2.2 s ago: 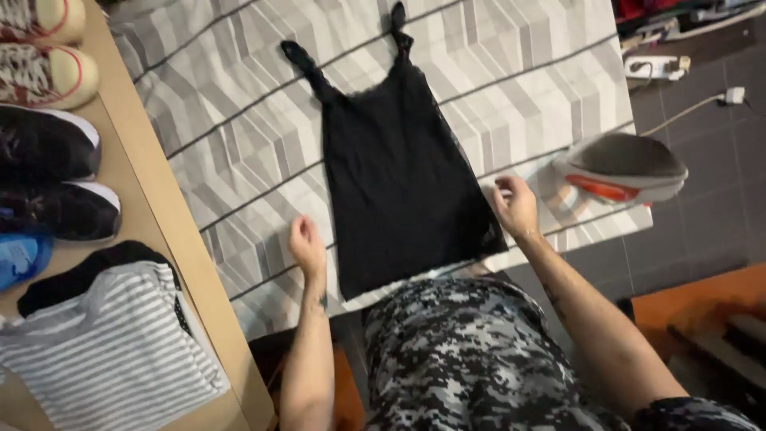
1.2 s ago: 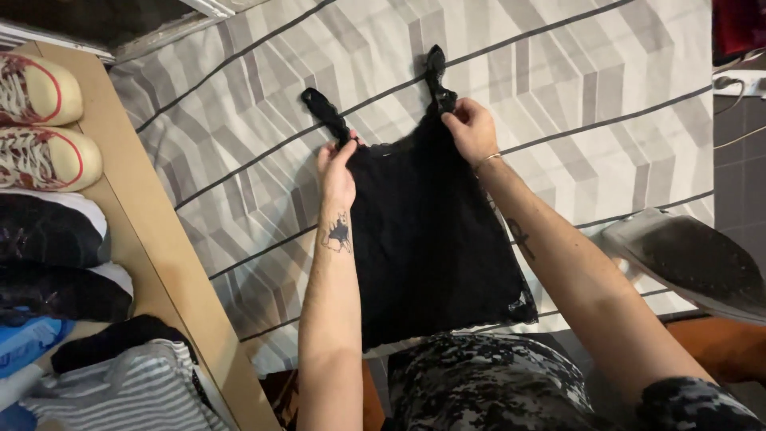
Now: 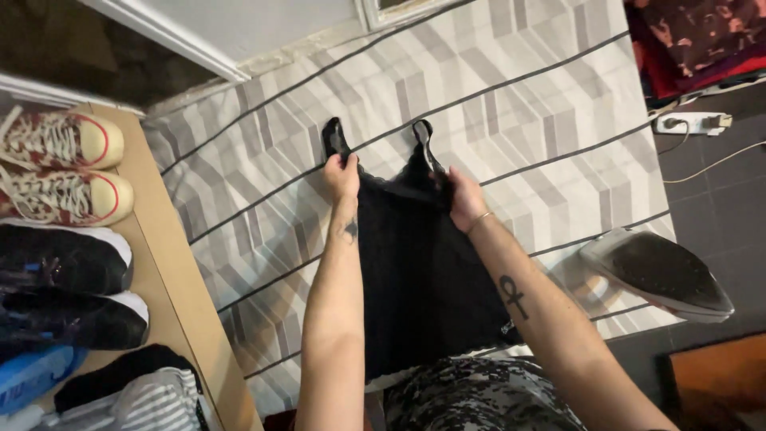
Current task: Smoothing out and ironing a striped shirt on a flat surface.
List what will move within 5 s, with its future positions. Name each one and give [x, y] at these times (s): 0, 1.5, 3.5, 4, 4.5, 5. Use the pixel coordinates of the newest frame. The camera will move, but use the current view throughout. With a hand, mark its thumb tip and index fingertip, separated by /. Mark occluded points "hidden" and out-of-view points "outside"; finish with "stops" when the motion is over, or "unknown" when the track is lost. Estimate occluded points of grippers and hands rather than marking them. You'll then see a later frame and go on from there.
black lace tank top: [421, 275] outside hidden hidden outside outside
left hand: [354, 153]/[349, 156] outside unknown
right hand: [449, 168]/[434, 176] [590, 380]/[520, 339] unknown

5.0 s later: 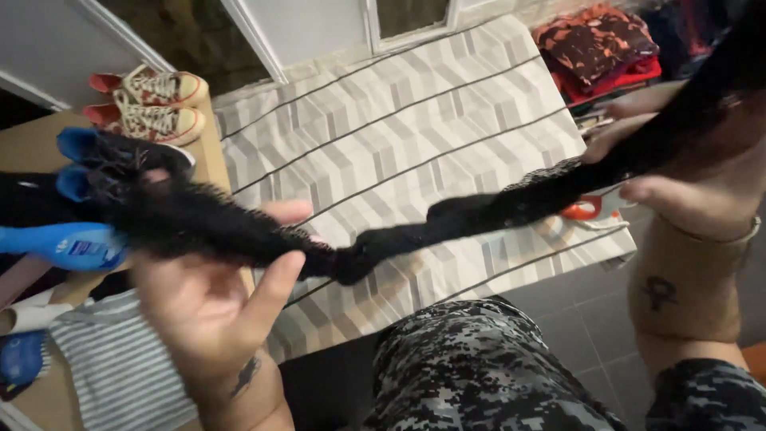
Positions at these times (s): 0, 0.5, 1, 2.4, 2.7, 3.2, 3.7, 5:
black lace tank top: [413, 236] [409, 173] [408, 184] [409, 190] [415, 191] [417, 205] [417, 220] [424, 209]
left hand: [299, 248]/[170, 170] [328, 75]/[305, 34] [342, 151]/[329, 145] [370, 283]/[363, 274] [365, 277]/[357, 274] [358, 294]/[362, 292] [350, 253]/[347, 250] [373, 128]/[364, 119]
right hand: [619, 181]/[673, 66] [459, 51]/[473, 11] [443, 115]/[454, 103] [498, 242]/[503, 241] [507, 237]/[511, 231] [516, 254]/[515, 245] [508, 273]/[510, 266] [492, 229]/[502, 221]

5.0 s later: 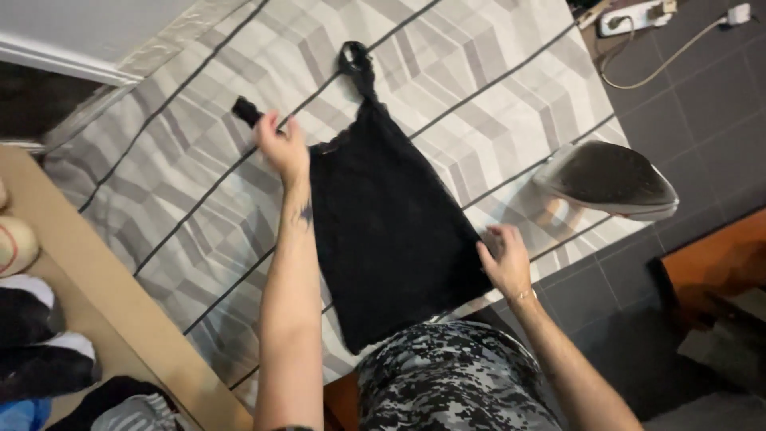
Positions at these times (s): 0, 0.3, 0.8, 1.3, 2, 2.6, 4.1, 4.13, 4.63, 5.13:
black lace tank top: [389, 233] [391, 228] [380, 228] [344, 233] [208, 175] [324, 155] [277, 343] [274, 368] outside [325, 255]
left hand: [293, 123]/[275, 114] [297, 167]/[276, 168] [300, 157]/[292, 151] [226, 168]/[215, 157] [91, 224]/[77, 231] [357, 316]/[363, 316] [260, 430]/outside outside unknown
right hand: [477, 243]/[489, 228] [409, 148]/[425, 129] [378, 109]/[375, 105] [375, 81]/[372, 39] [361, 3]/outside [452, 255]/[451, 237] [492, 310]/[495, 278] [501, 317]/[507, 282] outside [271, 7]/outside

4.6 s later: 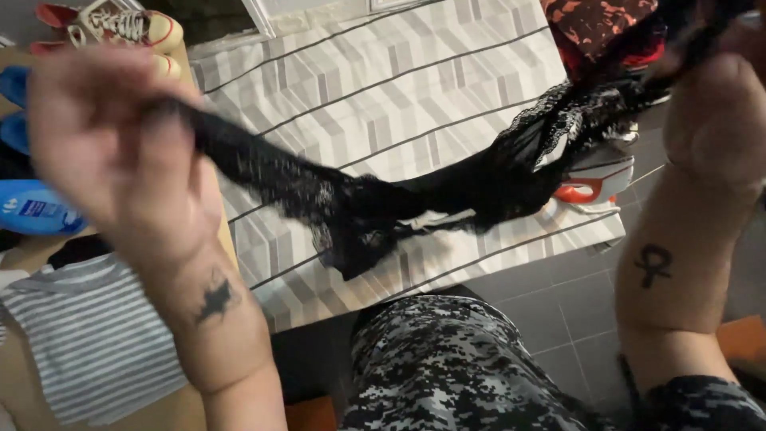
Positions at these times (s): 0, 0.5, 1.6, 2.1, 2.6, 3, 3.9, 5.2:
black lace tank top: [431, 198] [396, 143] [402, 160] [404, 164] [410, 178] [422, 182] [402, 183] [388, 192]
left hand: [167, 110]/[135, 72] outside [346, 253]/[343, 241] [351, 261]/[342, 252] [354, 276]/[348, 268] [439, 117]/[433, 111] [398, 110]/[399, 115] [346, 125]/[334, 118]
right hand: [719, 64]/[712, 27] outside [495, 228]/[491, 217] [489, 229]/[498, 215] [499, 238]/[498, 233] [482, 231]/[495, 229] [446, 257]/[440, 246] [344, 272]/[348, 273]

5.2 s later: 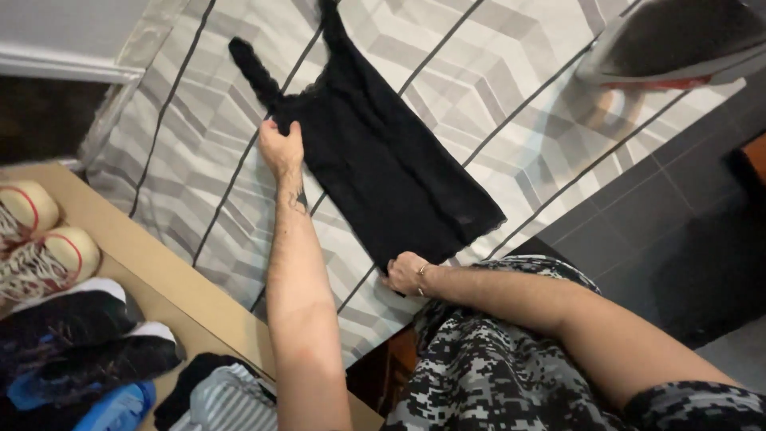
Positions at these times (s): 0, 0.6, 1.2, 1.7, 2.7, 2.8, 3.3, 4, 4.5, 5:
black lace tank top: [385, 174] [396, 164] [394, 165] [386, 167] [382, 166] [383, 165] [383, 167] [399, 161] [386, 150] [378, 152]
left hand: [294, 123]/[275, 123] [311, 82]/[307, 87] [312, 89]/[308, 96] [328, 135]/[320, 139] [309, 142]/[299, 154] [309, 141]/[287, 148] [292, 144]/[287, 141] [323, 91]/[323, 94] [270, 63]/[247, 73] [269, 56]/[250, 53]
right hand: [386, 285]/[391, 277] [414, 278]/[417, 270] [436, 271]/[427, 255] [408, 292]/[408, 289] [403, 302]/[405, 295] [404, 300]/[407, 295] [410, 298]/[410, 292] [448, 252]/[447, 247] [426, 240]/[425, 233] [418, 242]/[410, 224]

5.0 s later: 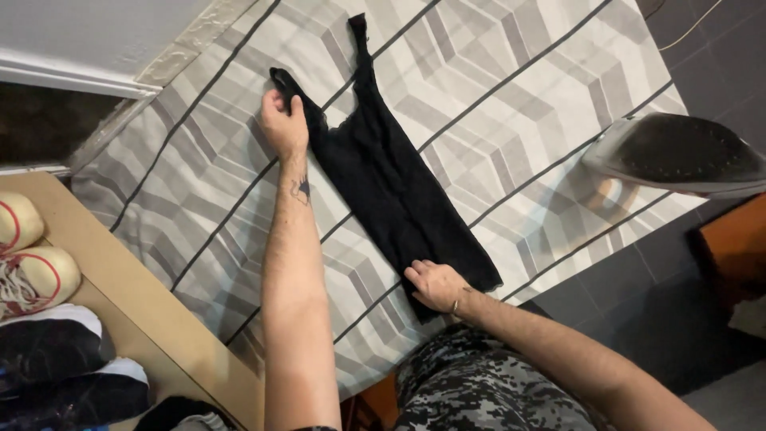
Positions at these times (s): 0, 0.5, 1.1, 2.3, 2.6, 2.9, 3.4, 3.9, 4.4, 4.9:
black lace tank top: [389, 204] [397, 204] [408, 213] [416, 241] [421, 259] [435, 286] [436, 284] [437, 277] [438, 291] [431, 263]
left hand: [295, 98]/[277, 92] [306, 172]/[290, 169] [340, 142]/[311, 135] [438, 312]/[439, 306] [447, 326]/[446, 319] [463, 371]/[463, 364] [463, 392]/[467, 381] [470, 396]/[477, 386] [465, 367]/[464, 361] [425, 300]/[388, 289]
right hand: [415, 295]/[411, 277] [478, 245]/[477, 236] [356, 102]/[366, 89] [465, 305]/[457, 276] [480, 301]/[474, 296] [513, 335]/[507, 334] [521, 352]/[517, 350] [523, 357]/[514, 342] [495, 342]/[488, 331] [475, 288]/[492, 250]

